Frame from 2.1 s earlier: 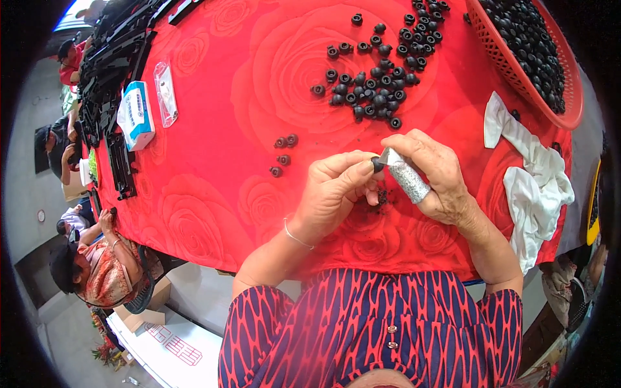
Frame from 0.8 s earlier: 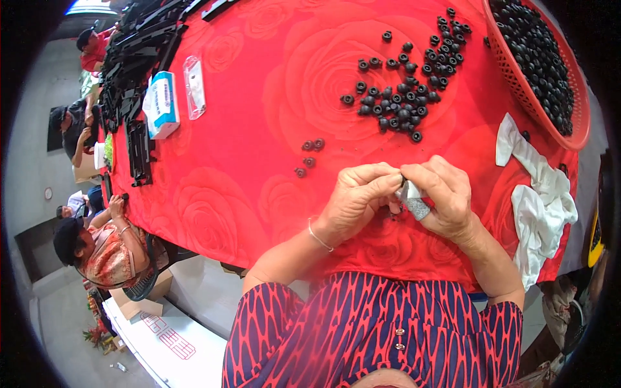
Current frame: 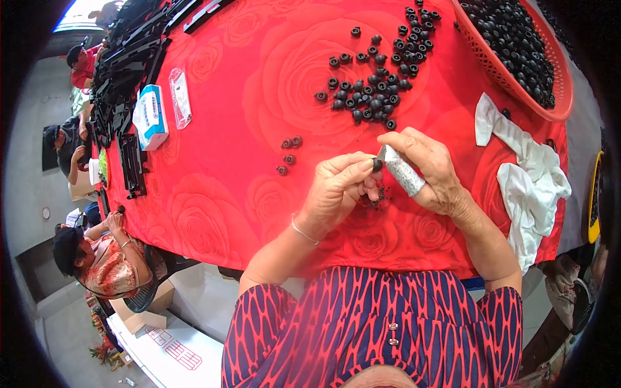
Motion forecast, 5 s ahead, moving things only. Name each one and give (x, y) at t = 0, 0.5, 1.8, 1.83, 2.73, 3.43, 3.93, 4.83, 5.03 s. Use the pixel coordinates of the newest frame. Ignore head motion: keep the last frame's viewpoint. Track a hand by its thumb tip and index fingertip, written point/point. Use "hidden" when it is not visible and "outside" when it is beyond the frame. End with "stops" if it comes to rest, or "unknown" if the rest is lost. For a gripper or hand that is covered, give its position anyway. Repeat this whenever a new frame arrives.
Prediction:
small blade with taped handle: (384, 153) (385, 156) (390, 182) (391, 182) (402, 133) (393, 161) (387, 182) (385, 153) (384, 154)
round black plastic knob: (376, 165) (377, 166) (380, 167) (381, 167) hidden (297, 173) stops
round black plastic knob: (338, 105) (338, 105) (338, 105) (338, 105) (336, 104) (380, 156) (376, 166) (370, 158) (371, 161)
left hand: (363, 164)/(375, 158) (361, 166)/(374, 159) (371, 163)/(379, 167) (372, 162)/(380, 167) (334, 111)/(331, 101) (364, 157)/(379, 148) (367, 167)/(377, 157) (363, 168)/(368, 151) (364, 170)/(370, 153)
right hand: (392, 171)/(386, 142) (392, 173)/(387, 147) (381, 187)/(386, 159) (381, 187)/(387, 159) (402, 140)/(404, 125) (386, 170)/(383, 146) (382, 186)/(381, 161) (390, 171)/(386, 138) (388, 172)/(386, 139)

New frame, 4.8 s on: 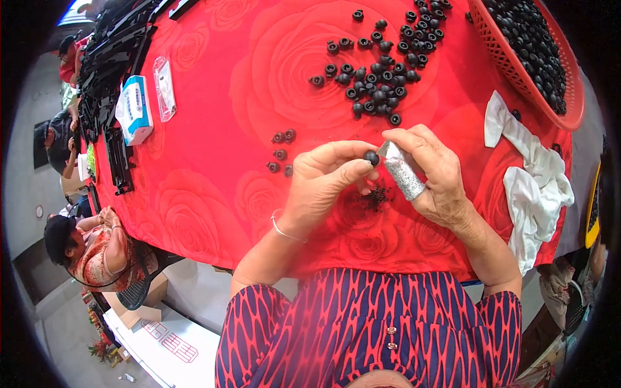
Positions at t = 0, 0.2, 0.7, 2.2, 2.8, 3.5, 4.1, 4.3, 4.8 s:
small blade with taped handle: (387, 149) (386, 151) (385, 152) (387, 153) (387, 159) (388, 151) (388, 158) (388, 159) (386, 172)
round black plastic knob: (372, 157) (372, 160) (374, 160) (375, 164) (377, 170) stops
left hand: (362, 166)/(368, 147) (364, 168)/(370, 149) (367, 166)/(372, 150) (359, 161)/(374, 153) (363, 167)/(377, 161) stops
right hand: (392, 169)/(389, 134) (389, 170)/(389, 135) (391, 171)/(388, 138) (398, 171)/(390, 142) (397, 175)/(388, 147) (397, 167)/(391, 139) (399, 174)/(388, 147) (398, 176)/(389, 148) (396, 183)/(386, 154)

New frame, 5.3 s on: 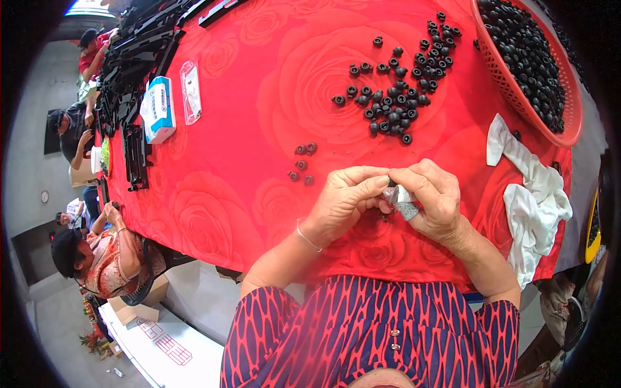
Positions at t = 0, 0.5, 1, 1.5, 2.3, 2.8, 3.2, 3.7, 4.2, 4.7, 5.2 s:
small blade with taped handle: (399, 195) (396, 198) (396, 200) (399, 200) (403, 209) (395, 205) (405, 206) (410, 211) (406, 220) (399, 171) (395, 174)
round black plastic knob: (392, 181) (388, 177) (386, 173) (384, 175) (381, 175) (388, 183) (389, 188) (389, 196) (388, 188) (381, 181) (383, 183)
left hand: (380, 179)/(391, 174) (376, 173)/(386, 167) (373, 168)/(383, 162) (368, 171)/(377, 159) (369, 177)/(376, 163) (373, 180)/(382, 169) (374, 180)/(391, 182) (379, 189)/(391, 186) (379, 187)/(392, 178) (369, 181)/(381, 172) (371, 182)/(383, 174)
right hand: (389, 200)/(396, 172) (391, 196)/(396, 176) (394, 192)/(399, 182) (389, 198)/(391, 169) (391, 201)/(391, 171) (393, 200)/(398, 174) (389, 203)/(394, 177) (388, 206)/(387, 180) (391, 208)/(397, 183) (405, 184)/(402, 160) (401, 189)/(398, 164)

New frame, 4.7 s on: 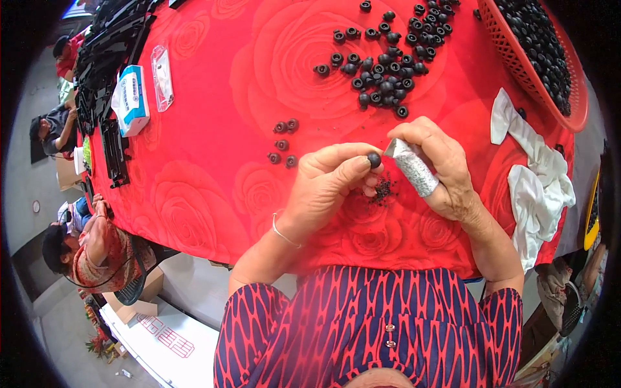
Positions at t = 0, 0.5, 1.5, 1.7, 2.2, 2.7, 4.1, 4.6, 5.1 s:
small blade with taped handle: (394, 148) (389, 152) (396, 178) (395, 192) (398, 110) (393, 192) (413, 153) (389, 149) (388, 152)
round black plastic knob: (374, 160) (375, 163) (386, 166) (382, 166) (307, 123) (299, 127) stops
round black plastic knob: (402, 112) (402, 112) (402, 112) (402, 112) (392, 142) (380, 174) (373, 163) stops
left hand: (359, 160)/(373, 149) (361, 161)/(375, 151) (371, 162)/(383, 161) (370, 159)/(384, 157) (306, 128)/(302, 118) (367, 171)/(374, 157) (361, 166)/(374, 157) (359, 161)/(376, 150) (364, 162)/(378, 155)
right hand: (401, 163)/(397, 135) (396, 168)/(392, 140) (381, 184)/(389, 153) (384, 180)/(390, 159) (398, 112)/(409, 99) (380, 181)/(382, 156) (394, 174)/(401, 132) (394, 168)/(388, 136) (396, 170)/(389, 140)

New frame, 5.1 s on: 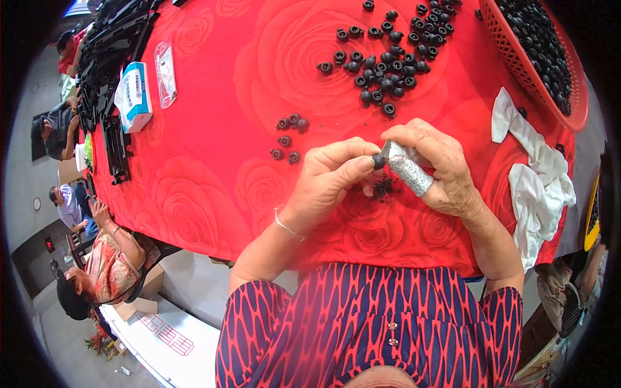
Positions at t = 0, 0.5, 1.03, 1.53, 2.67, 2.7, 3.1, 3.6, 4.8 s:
small blade with taped handle: (390, 149) (391, 156) (399, 159) (389, 186) (388, 152) (388, 152) (389, 156) (391, 162) (388, 191)
round black plastic knob: (378, 161) (380, 166) (378, 159) (381, 165) (378, 163) (378, 162) (379, 167) (379, 174) (380, 166)
left hand: (366, 159)/(380, 152) (367, 163)/(383, 159) (364, 156)/(379, 150) (368, 157)/(380, 152) (362, 156)/(378, 152) (362, 156)/(378, 153) (367, 160)/(380, 159) (371, 163)/(383, 171) (373, 154)/(381, 164)
right hand: (397, 167)/(391, 138) (401, 172)/(389, 144) (390, 175)/(391, 142) (389, 183)/(384, 154) (398, 168)/(392, 141) (398, 169)/(392, 143) (398, 172)/(392, 146) (401, 176)/(390, 149) (387, 181)/(387, 160)

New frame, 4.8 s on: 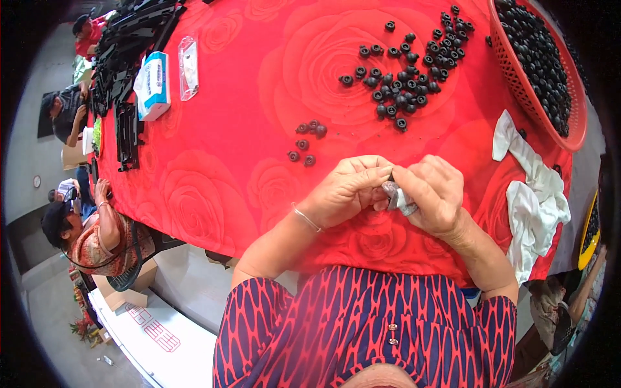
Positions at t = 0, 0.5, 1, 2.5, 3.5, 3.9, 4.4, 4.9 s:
small blade with taped handle: (397, 199) (412, 190) (413, 172) (425, 149) (399, 136) (406, 130) (411, 125) (408, 144)
round black plastic knob: (392, 175) (395, 163) (394, 160) (316, 129) (287, 130) stops
round black plastic knob: (401, 124) (401, 124) (401, 124) (401, 124) (378, 123) (377, 125) (386, 131) (397, 149)
left hand: (386, 164)/(392, 174) (382, 159)/(392, 159) (378, 159)/(387, 151) (307, 121)/(299, 112) (370, 122)/(370, 111) (362, 123)/(370, 106) (370, 132)/(379, 117) (380, 150)/(391, 136)
right hand: (397, 190)/(399, 170) (402, 179)/(405, 166) (400, 176)/(400, 152) (415, 144)/(414, 133) (409, 144)/(408, 126) (423, 143)/(419, 127) (419, 142)/(414, 117) (418, 161)/(416, 137)

